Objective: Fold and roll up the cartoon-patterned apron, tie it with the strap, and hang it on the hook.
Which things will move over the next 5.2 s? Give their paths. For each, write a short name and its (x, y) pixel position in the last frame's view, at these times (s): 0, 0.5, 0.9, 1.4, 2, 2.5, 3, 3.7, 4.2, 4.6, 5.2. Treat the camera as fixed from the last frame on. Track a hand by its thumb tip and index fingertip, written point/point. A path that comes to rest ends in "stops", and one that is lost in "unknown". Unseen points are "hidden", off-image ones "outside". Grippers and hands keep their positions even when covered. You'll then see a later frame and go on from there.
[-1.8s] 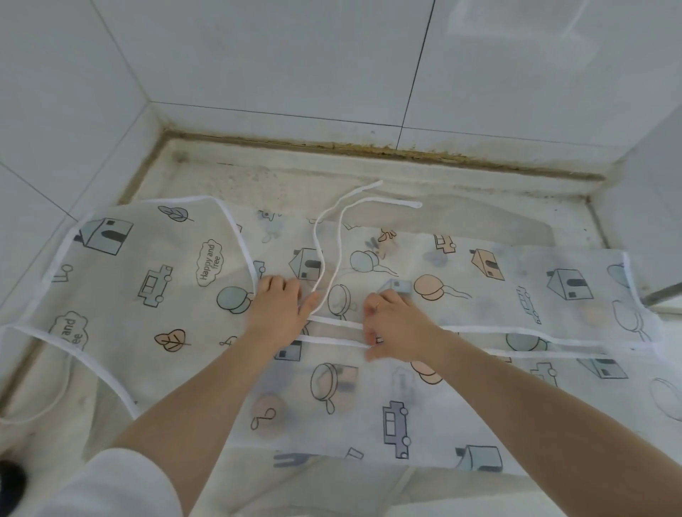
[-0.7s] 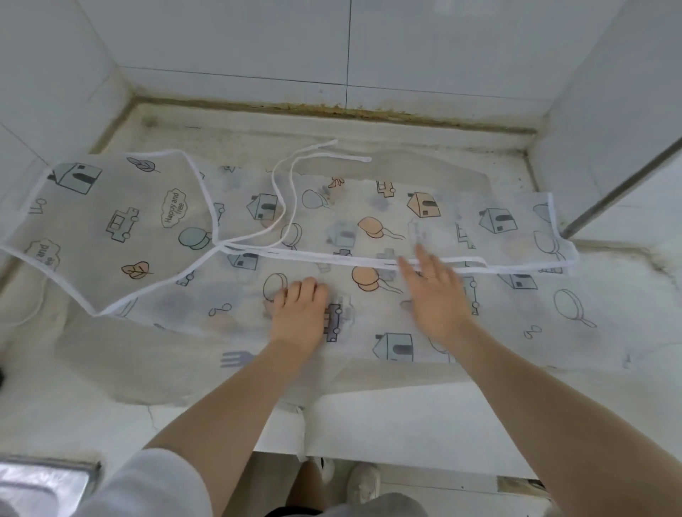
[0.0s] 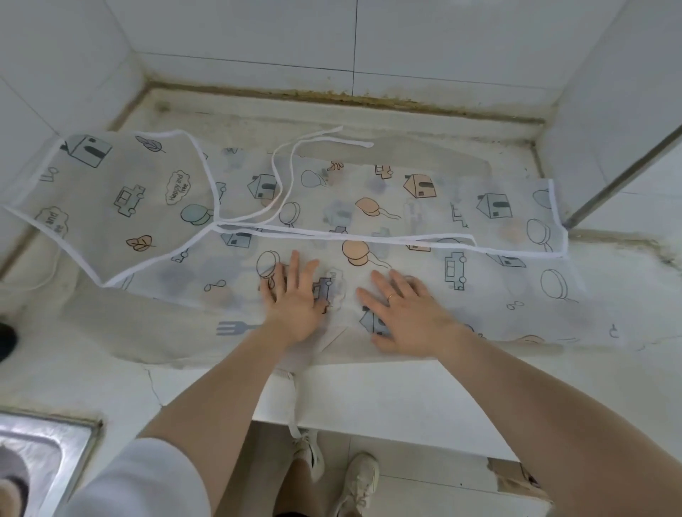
white cartoon-patterned apron: (314, 243) (315, 233) (308, 225) (285, 221) (289, 221) (316, 220) (323, 227) (317, 211) (317, 215) (324, 218) (316, 219)
left hand: (320, 295)/(318, 261) (284, 294)/(298, 278) (277, 250)/(274, 259) (219, 230)/(199, 228) (243, 221)/(260, 206) (312, 236)/(301, 209) (399, 244)/(407, 213) (392, 238)/(379, 216) (399, 237)/(381, 217) (433, 278)/(401, 222) (424, 267)/(395, 222)
right hand: (370, 332)/(358, 285) (399, 265)/(400, 278) (310, 253)/(312, 260) (325, 234)/(322, 233) (313, 229)/(321, 235) (382, 241)/(388, 245) (418, 238)/(424, 245) (516, 262)/(519, 257) (520, 262)/(510, 263) (532, 273)/(536, 271) (463, 246)/(461, 246)

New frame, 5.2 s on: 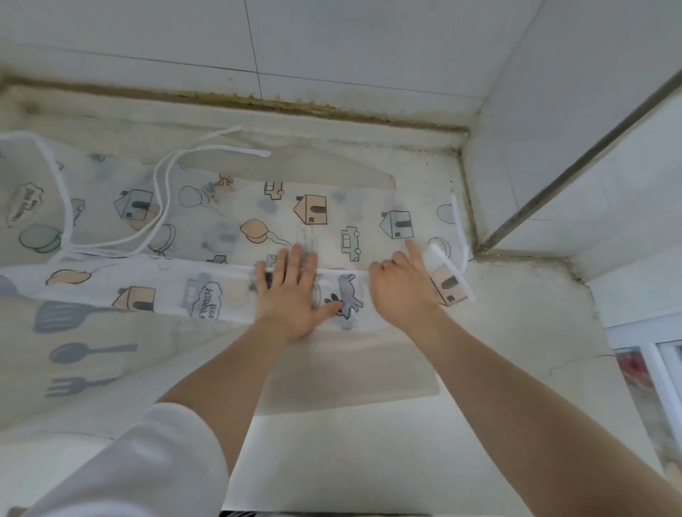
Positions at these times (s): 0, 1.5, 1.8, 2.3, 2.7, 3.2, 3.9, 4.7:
white cartoon-patterned apron: (213, 254) (192, 250) (201, 250) (190, 240) (183, 253) (183, 267) (239, 249) (247, 243)
left hand: (340, 299)/(311, 248) (182, 278)/(162, 210) (183, 282)/(176, 207) (182, 286)/(161, 194) (176, 284)/(157, 195) (172, 272)/(158, 206) (108, 239)/(89, 222) (164, 227)/(178, 194)
right hand: (379, 276)/(380, 273) (240, 223)/(236, 208) (241, 197)/(235, 172) (232, 188)/(219, 169) (197, 230)/(161, 207) (194, 275)/(197, 219) (187, 247)/(220, 226) (215, 235)/(228, 237)

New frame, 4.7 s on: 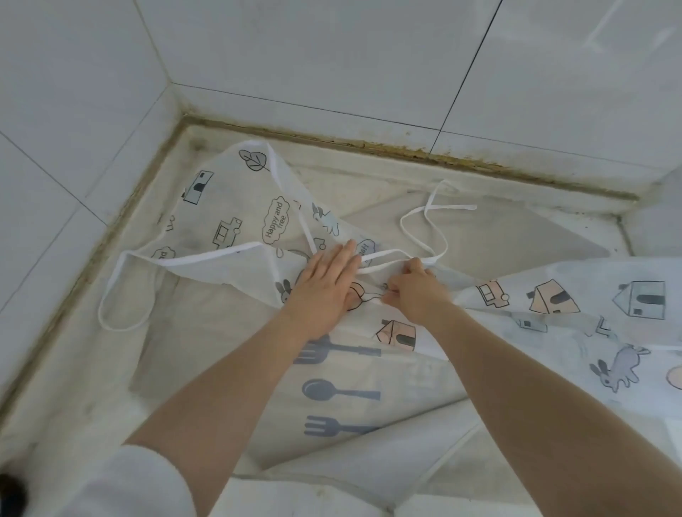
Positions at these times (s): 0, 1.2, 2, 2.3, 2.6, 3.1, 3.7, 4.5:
left hand: (344, 283)/(358, 249) (288, 210)/(288, 211) (279, 256)/(270, 240) (261, 206)/(210, 175) (257, 192)/(256, 136) (242, 195)/(232, 201) (190, 179)/(212, 197) (193, 184)/(176, 184)
right hand: (384, 292)/(389, 292) (379, 292)/(364, 246) (391, 312)/(365, 257) (386, 308)/(361, 259) (379, 298)/(361, 257) (350, 279)/(362, 257) (358, 280)/(365, 266) (371, 281)/(370, 271)

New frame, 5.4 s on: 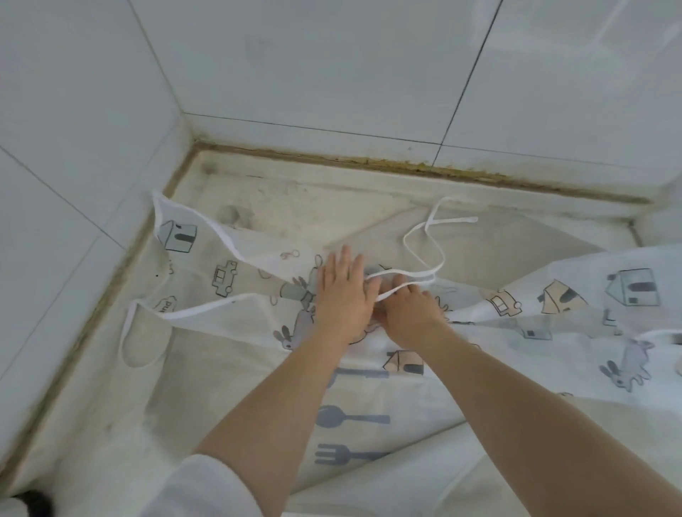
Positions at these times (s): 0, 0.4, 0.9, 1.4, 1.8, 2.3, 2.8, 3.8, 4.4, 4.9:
white cartoon-patterned apron: (437, 325) (420, 327) (436, 330) (398, 348) (404, 348) (430, 353) (413, 347) (378, 333) (389, 331) (431, 342)
left hand: (370, 272)/(354, 252) (363, 296)/(339, 267) (527, 315)/(481, 285) (479, 358)/(442, 301) (526, 354)/(476, 300) (520, 354)/(464, 297) (524, 354)/(482, 302) (478, 300)/(465, 294) (487, 290)/(472, 271) (453, 303)/(460, 289)
right hand: (369, 303)/(380, 287) (464, 332)/(472, 308) (506, 321)/(488, 299) (604, 308)/(579, 296) (666, 325)/(649, 320) outside outside/(681, 313) (569, 319)/(567, 320) (542, 301)/(548, 278) (526, 324)/(529, 296)

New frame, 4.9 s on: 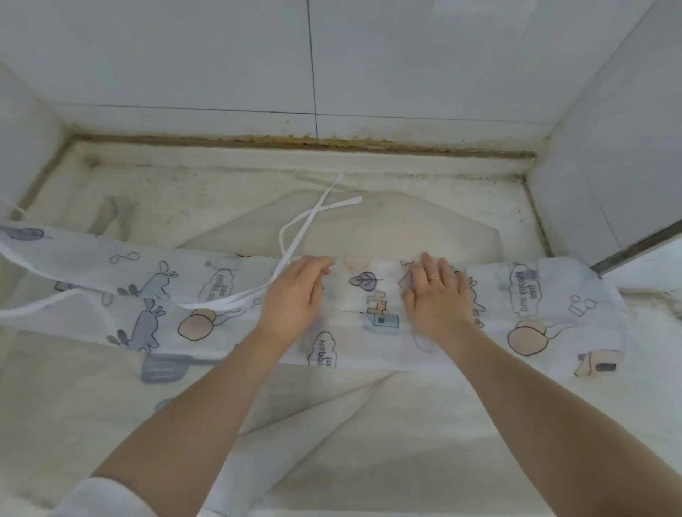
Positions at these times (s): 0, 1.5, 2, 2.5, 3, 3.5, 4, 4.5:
white cartoon-patterned apron: (309, 314) (281, 315) (271, 299) (263, 290) (269, 287) (274, 286) (264, 297) (245, 290)
left hand: (315, 272)/(329, 259) (258, 303)/(256, 293) (229, 342)/(220, 320) (159, 280)/(154, 273) (165, 259)/(150, 263) (252, 253)/(249, 265) (230, 261)/(221, 274) (319, 286)/(328, 271)
right hand: (409, 287)/(416, 259) (301, 374)/(312, 320) (310, 292)/(318, 299) (325, 283)/(325, 277) (285, 265)/(301, 274) (271, 219)/(273, 229) (308, 277)/(323, 279) (354, 280)/(369, 280)

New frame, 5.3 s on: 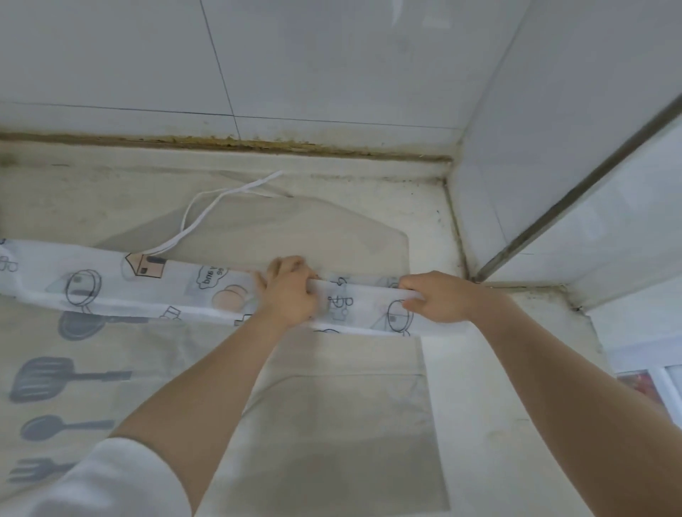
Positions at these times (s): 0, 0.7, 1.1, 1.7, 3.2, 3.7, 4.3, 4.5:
white cartoon-patterned apron: (181, 290) (176, 303) (176, 299) (193, 300) (253, 294) (231, 288) (227, 292) (215, 289)
left hand: (307, 289)/(313, 275) (326, 280)/(318, 292) (334, 280)/(324, 286) (284, 289)/(284, 280) outside outside outside outside
right hand: (402, 299)/(410, 302) (437, 271)/(426, 270) (411, 290)/(406, 252) (376, 287)/(396, 260) (214, 278)/(217, 252) (174, 259)/(170, 223) (170, 247)/(185, 253) (173, 251)/(182, 258)

